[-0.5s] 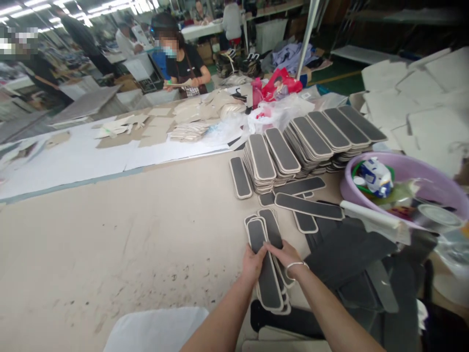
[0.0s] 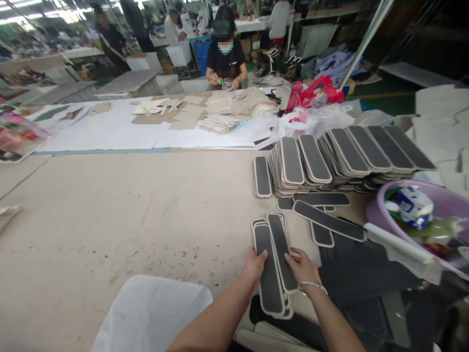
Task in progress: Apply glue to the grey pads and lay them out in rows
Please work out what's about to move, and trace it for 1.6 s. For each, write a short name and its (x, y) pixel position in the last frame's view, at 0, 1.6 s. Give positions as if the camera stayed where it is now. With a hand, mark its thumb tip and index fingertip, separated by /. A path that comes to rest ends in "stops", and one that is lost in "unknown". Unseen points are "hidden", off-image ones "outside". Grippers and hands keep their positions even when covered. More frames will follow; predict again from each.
left hand: (270, 249)/(265, 248) (261, 243)/(271, 249)
right hand: (286, 253)/(290, 251) (268, 256)/(276, 249)

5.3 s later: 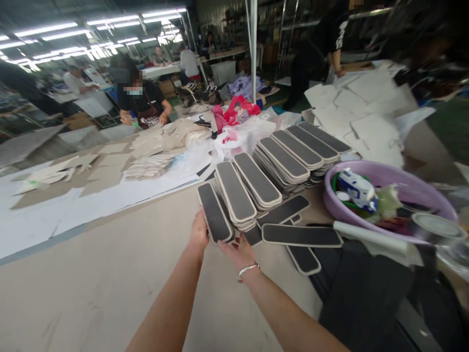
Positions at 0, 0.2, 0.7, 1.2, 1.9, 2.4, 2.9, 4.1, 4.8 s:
small bunch of grey pads with beige edges: (300, 235) (300, 235) (288, 232) (298, 240) (293, 246) (289, 257) (290, 256) (277, 316) (211, 213)
left hand: (197, 209)/(204, 211) (193, 230)/(195, 230) (260, 250)/(254, 234) (276, 260)/(265, 249) (279, 256)/(275, 251) (283, 271)/(285, 264) (279, 256)/(272, 247) (268, 310)/(271, 305) (206, 196)/(208, 204)
right hand: (224, 247)/(233, 235) (253, 255)/(256, 238) (304, 239)/(299, 230) unknown

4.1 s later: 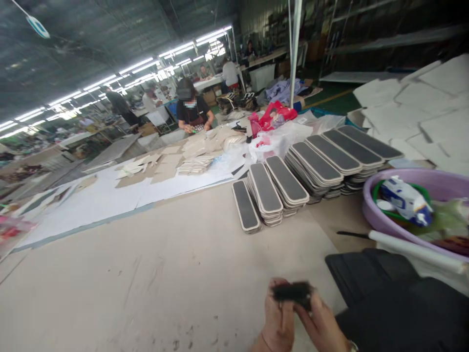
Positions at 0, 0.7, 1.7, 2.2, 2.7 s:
small bunch of grey pads with beige edges: (292, 292) (242, 203) (246, 206) stops
left hand: (284, 285)/(287, 285) (239, 190)/(240, 197) (247, 199)/(230, 196) (251, 202)/(231, 197) (237, 206)/(235, 203)

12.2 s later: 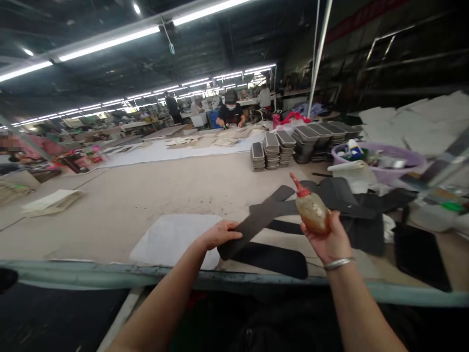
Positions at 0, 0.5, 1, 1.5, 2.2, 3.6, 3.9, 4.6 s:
glue bottle with red nozzle: (312, 210) (294, 242) (302, 287) (317, 263) (297, 271) (272, 270) (279, 269) (328, 273)
plain grey pad: (253, 224) (251, 239) (248, 259) (259, 248) (267, 246) (272, 251) stops
left hand: (245, 235)/(247, 233) (271, 247)/(270, 238) (286, 308)/(280, 270) (235, 260)/(235, 253) (240, 251)/(240, 256) stops
right hand: (336, 210)/(320, 207) (301, 251)/(311, 235) (312, 297)/(313, 274) (315, 274)/(336, 256) (297, 278)/(310, 266) (274, 277)/(280, 266) (279, 276)/(287, 264) (323, 276)/(341, 268)

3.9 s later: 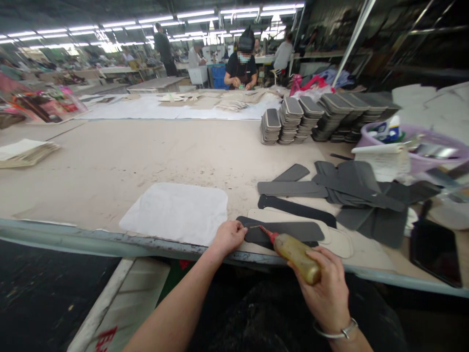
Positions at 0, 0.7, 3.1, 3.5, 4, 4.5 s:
glue bottle with red nozzle: (296, 256) (351, 265) hidden (323, 272) (357, 269) (335, 266)
right hand: (295, 263)/(307, 252) (345, 267)/(370, 262) unknown

